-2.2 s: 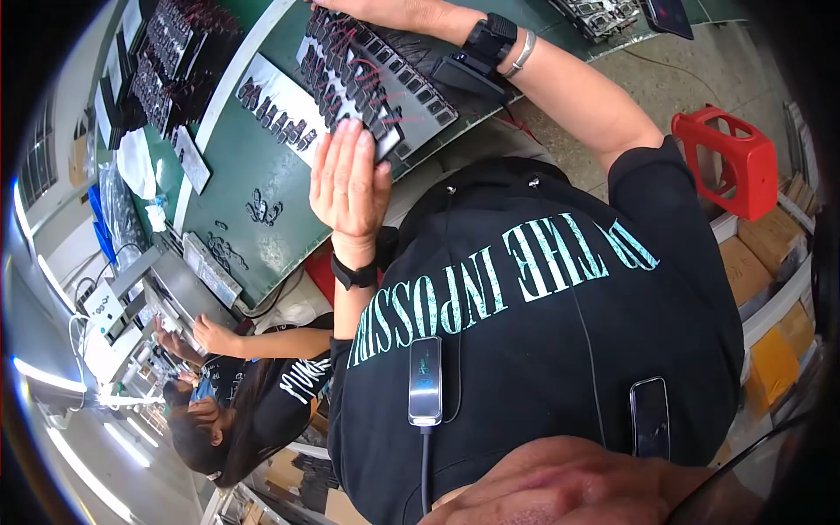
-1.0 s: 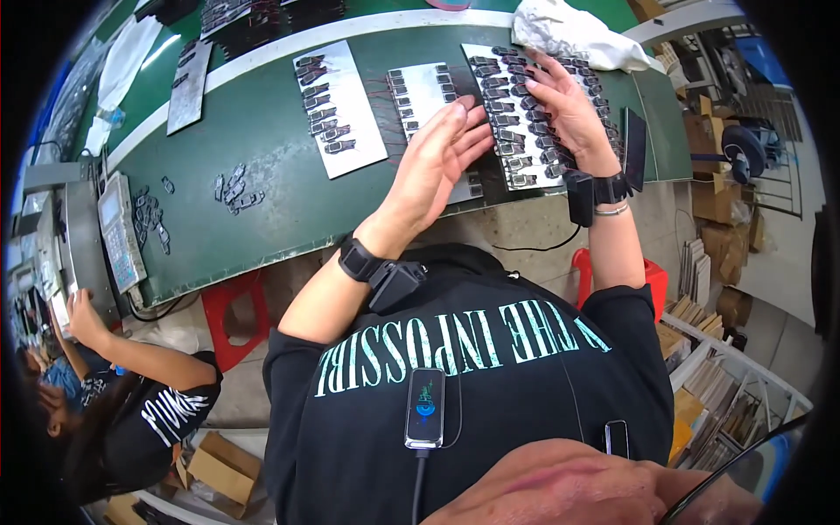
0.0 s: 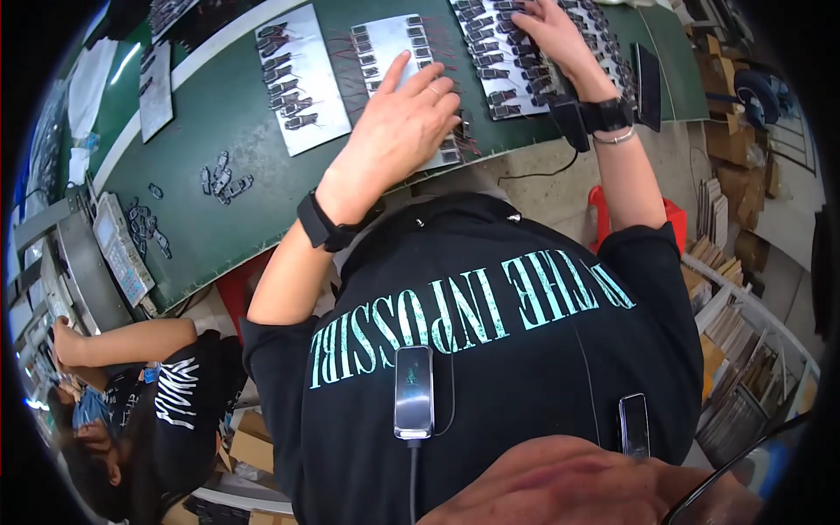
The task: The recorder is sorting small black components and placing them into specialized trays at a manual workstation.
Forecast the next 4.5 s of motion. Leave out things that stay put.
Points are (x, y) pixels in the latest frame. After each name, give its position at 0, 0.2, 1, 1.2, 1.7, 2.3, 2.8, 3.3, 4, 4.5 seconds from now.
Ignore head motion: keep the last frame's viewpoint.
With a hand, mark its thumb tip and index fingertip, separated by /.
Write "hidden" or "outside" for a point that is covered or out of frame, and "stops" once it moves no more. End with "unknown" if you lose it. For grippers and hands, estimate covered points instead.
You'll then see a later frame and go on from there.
small black plastic housing: hidden hidden hidden hidden hidden hidden hidden (219, 161) (326, 96) (351, 83)
small black speaker with red wires: hidden hidden hidden hidden hidden hidden hidden (434, 24) (379, 102) (360, 86)
left hand: (455, 122)/(449, 105) (467, 130)/(456, 115) (468, 134)/(461, 128) (470, 130)/(467, 127) (479, 129)/(478, 113) (383, 121)/(381, 108) (311, 168)/(304, 160) (222, 166)/(216, 161) (321, 103)/(316, 78) (344, 91)/(348, 73)
right hand: (512, 19)/outside (510, 20)/outside (525, 110)/(514, 93) (524, 119)/(513, 100) (513, 117)/(507, 101) (505, 101)/(499, 90) (436, 17)/(430, 10) (438, 19)/(438, 6) (394, 101)/(375, 99) (376, 90)/(362, 77)

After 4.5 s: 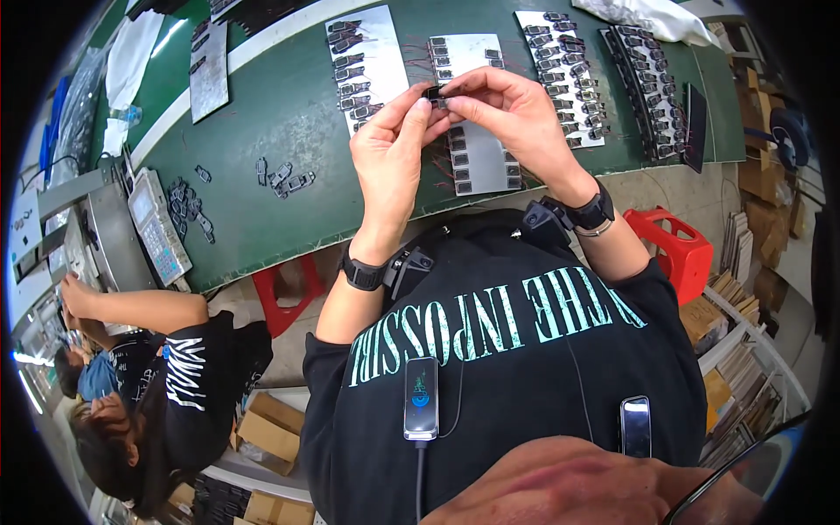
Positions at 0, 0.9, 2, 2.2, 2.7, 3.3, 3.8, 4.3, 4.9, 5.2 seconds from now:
small black plastic housing: (429, 94) (438, 108) (456, 125) (460, 126) (458, 121) (461, 126) (454, 126) (455, 101) (458, 104) (483, 76)
small black speaker with red wires: (440, 98) (444, 104) (459, 121) (463, 123) (462, 119) (464, 124) (457, 125) (460, 102) (460, 104) (484, 75)
left hand: (423, 101)/(426, 83) (428, 109)/(434, 105) (449, 121)/(453, 119) (453, 127)/(456, 124) (448, 121)/(451, 117) (452, 127)/(453, 123) (457, 137)/(446, 128) (443, 105)/(438, 102) (452, 118)/(441, 108) (459, 109)/(446, 88)
right hand: (455, 105)/(442, 90) (480, 126)/(453, 113) (493, 146)/(475, 139) (495, 149)/(477, 143) (482, 134)/(473, 114) (482, 134)/(476, 120) (477, 133)/(466, 116) (507, 98)/(495, 84) (474, 114)/(464, 100) (496, 74)/(495, 63)

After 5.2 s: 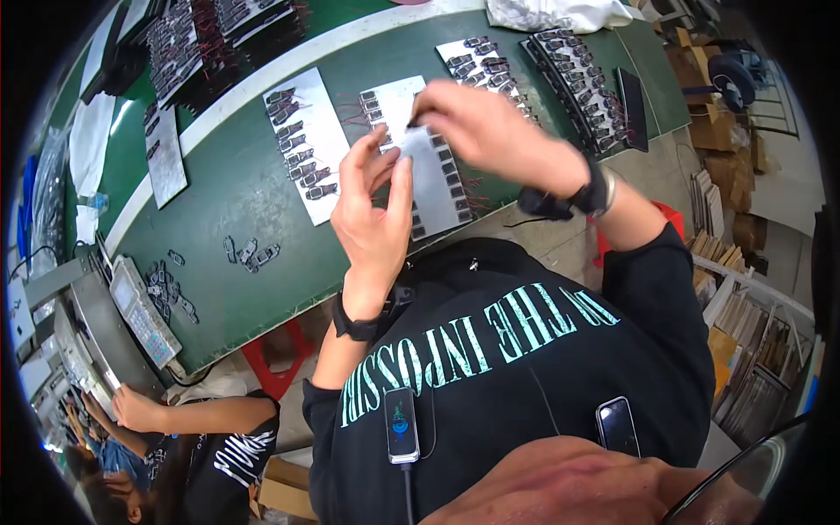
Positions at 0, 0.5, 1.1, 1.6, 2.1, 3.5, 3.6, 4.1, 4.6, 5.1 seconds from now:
small black plastic housing: (417, 121) (453, 50) (459, 49) hidden hidden hidden hidden hidden hidden hidden
small black speaker with red wires: (419, 119) (457, 49) (463, 48) hidden hidden hidden hidden hidden hidden hidden
small black plastic housing: hidden hidden hidden hidden (235, 258) (345, 182) (346, 183) (355, 189) (360, 219) (327, 207)
small black speaker with red wires: hidden hidden hidden (427, 91) (434, 90) (353, 178) (354, 178) (360, 184) (364, 214) (332, 205)
left hand: (400, 159)/(384, 142) (382, 182)/(379, 168) (380, 195)/(378, 183) (329, 224)/(323, 212) (245, 261)/(240, 257) (341, 188)/(342, 165) (342, 188)/(344, 167) (352, 191)/(351, 178) (363, 221)/(357, 212) (320, 215)/(315, 213)
right hand: (430, 116)/(427, 105) (453, 45)/(452, 39) (465, 46)/(461, 39) (430, 90)/(423, 80) (437, 83)/(433, 72) (366, 174)/(357, 166) (366, 175)/(359, 168) (370, 182)/(364, 174) (378, 212)/(370, 202) (434, 97)/(427, 82)

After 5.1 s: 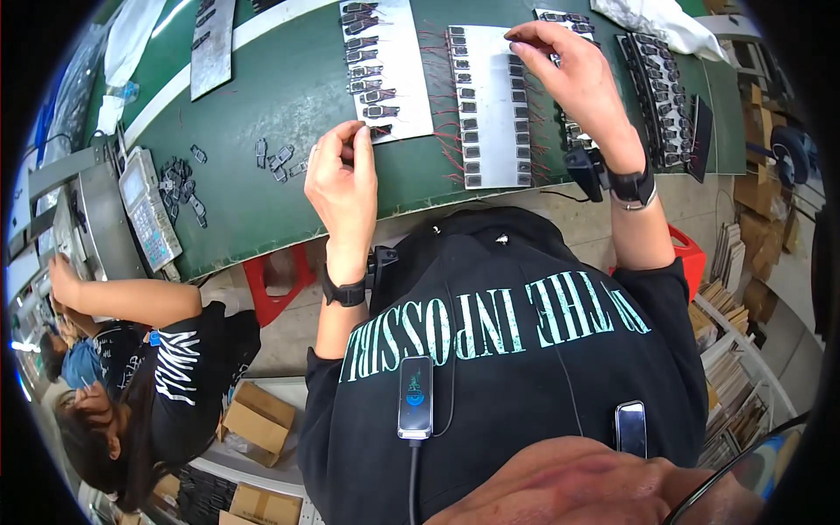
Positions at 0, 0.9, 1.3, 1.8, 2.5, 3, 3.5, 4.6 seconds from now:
small black plastic housing: hidden (293, 146) (298, 136) (369, 106) (401, 104) (401, 117) (413, 121) (418, 122)
small black speaker with red wires: (457, 31) (457, 32) (444, 33) (450, 20) (401, 106) (402, 120) (417, 123) (429, 127)
left hand: (364, 137)/(360, 135) (293, 153)/(287, 144) (295, 141)/(288, 119) (348, 108)/(351, 96) (389, 106)/(389, 103) (387, 114)/(394, 106) (400, 119)/(402, 108) (405, 126)/(400, 113)
right hand: (522, 48)/(517, 33) (475, 23)/(465, 13) (468, 29)/(449, 19) (460, 29)/(457, 22) (422, 104)/(413, 92) (417, 118)/(416, 112) (427, 123)/(429, 116) (443, 128)/(442, 108)

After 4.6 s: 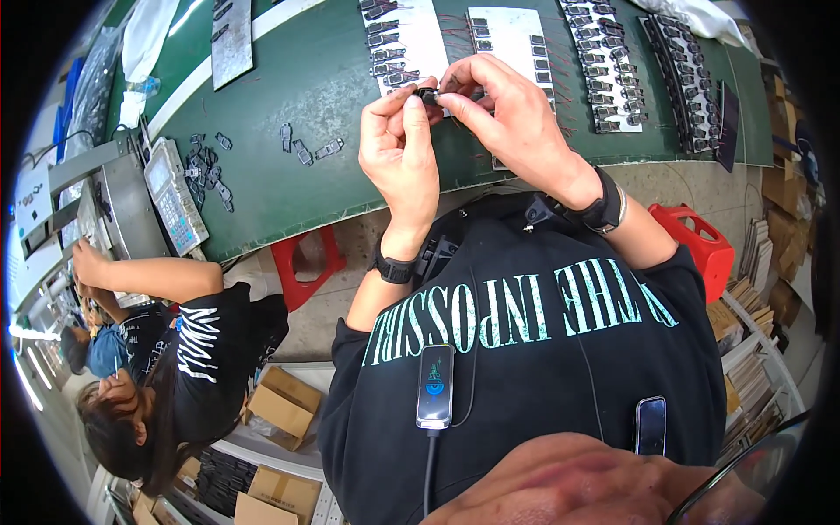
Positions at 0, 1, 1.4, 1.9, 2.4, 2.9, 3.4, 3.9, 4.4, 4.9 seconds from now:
small black plastic housing: (425, 96) (408, 87) (404, 87) (388, 96) (407, 101) (437, 102) (467, 114) (527, 6) (496, 4) (504, 6)
small black speaker with red wires: (430, 96) (412, 86) (408, 87) (391, 96) (410, 101) (440, 102) (471, 114) (529, 7) (499, 4) (508, 6)
left hand: (413, 99)/(407, 88) (397, 95)/(401, 87) (393, 95)/(391, 87) (370, 107)/(371, 92) (388, 119)/(384, 109) (410, 114)/(411, 109) (450, 129)/(444, 126) (471, 108)/(464, 100) (396, 157)/(389, 154) (326, 159)/(318, 143)
right hand: (451, 100)/(448, 80) (433, 97)/(433, 82) (430, 95)/(425, 81) (412, 106)/(416, 91) (424, 117)/(430, 99) (454, 113)/(463, 95) (511, 128)/(513, 110) (533, 12)/(534, 8) (516, 3)/outside (539, 37)/(536, 24)

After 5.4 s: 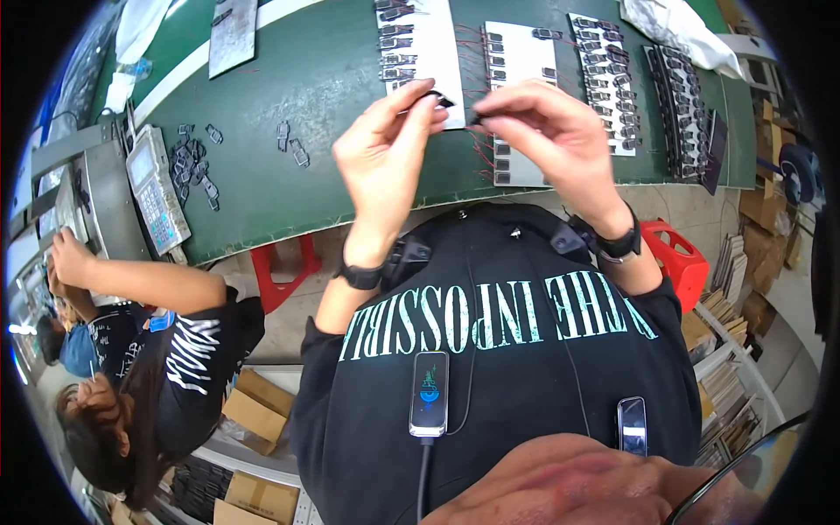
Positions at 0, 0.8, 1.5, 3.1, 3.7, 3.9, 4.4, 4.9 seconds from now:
small black plastic housing: (440, 100) (461, 99) (466, 104) (557, 52) stops
small black speaker with red wires: (478, 119) (468, 101) (472, 104) (561, 53) stops
small black plastic housing: (299, 152) (299, 152) (299, 152) (328, 165) (339, 165) (346, 167) (415, 122) (460, 126)
small black speaker with red wires: hidden hidden hidden (564, 76) (508, 94) (519, 103) (467, 145) (472, 129)
left hand: (429, 103)/(428, 81) (453, 106)/(455, 88) (456, 113)/(457, 96) (335, 144)/(327, 136) (317, 154)/(314, 141) (334, 170)/(343, 151) (401, 143)/(403, 120) (457, 139)/(458, 106)
right hand: (499, 121)/(485, 104) (484, 99)/(476, 91) (482, 109)/(474, 91) (570, 76)/(569, 67) (522, 103)/(514, 85) (529, 114)/(521, 96) (485, 142)/(474, 128) (485, 128)/(475, 113)

